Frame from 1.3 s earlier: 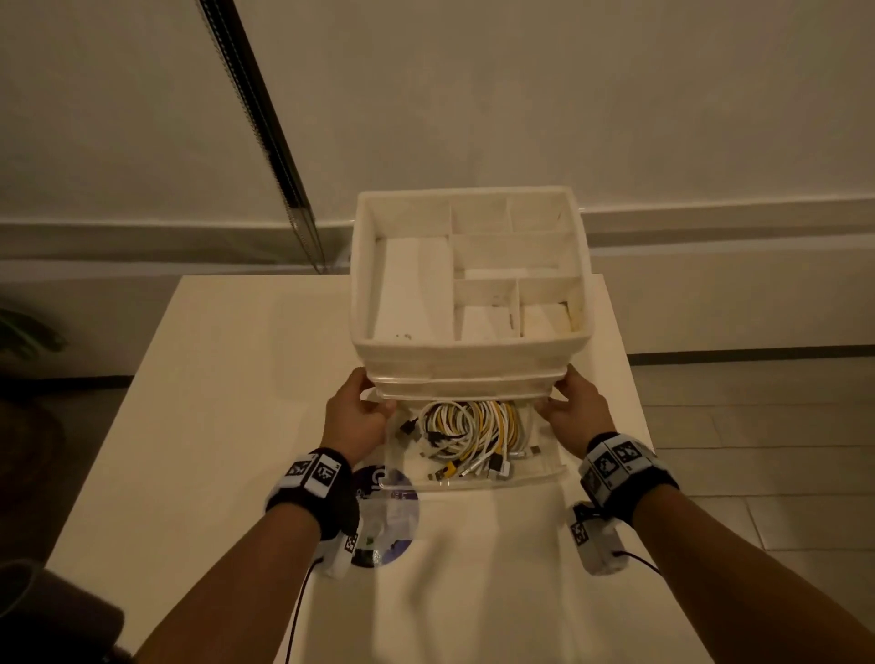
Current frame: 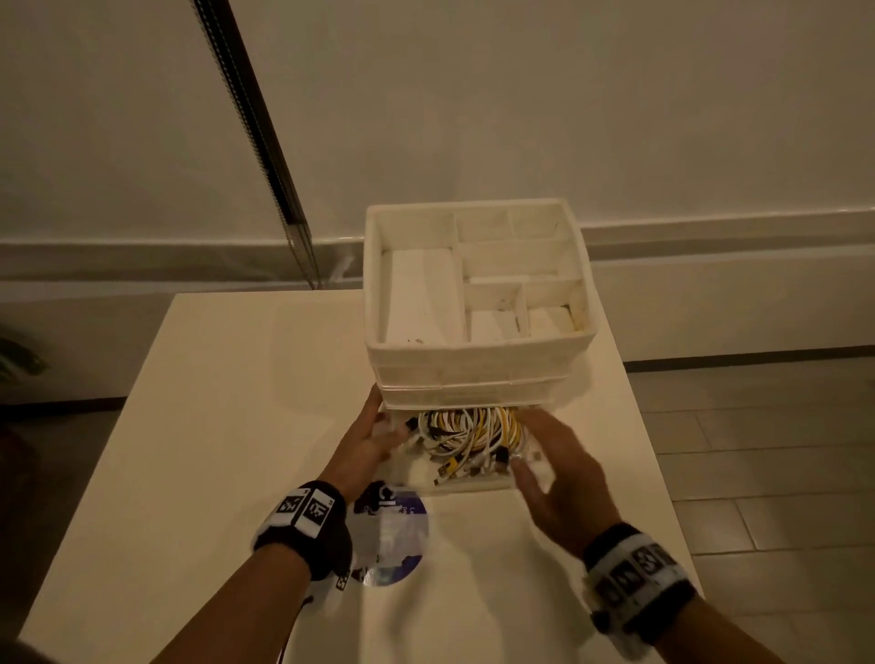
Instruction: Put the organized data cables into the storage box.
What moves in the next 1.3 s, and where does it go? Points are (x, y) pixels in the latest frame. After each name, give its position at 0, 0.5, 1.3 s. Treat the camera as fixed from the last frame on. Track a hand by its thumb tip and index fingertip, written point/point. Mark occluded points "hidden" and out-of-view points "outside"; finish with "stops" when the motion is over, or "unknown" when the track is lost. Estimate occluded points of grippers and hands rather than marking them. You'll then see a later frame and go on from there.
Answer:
clear plastic drawer with cables: (465, 444) (472, 434) (474, 406)
left hand: (407, 426)/(398, 376) (433, 485)/(396, 382) (420, 410)/(392, 399)
right hand: (506, 458)/(513, 406) (545, 481)/(544, 380) (533, 411)/(546, 398)

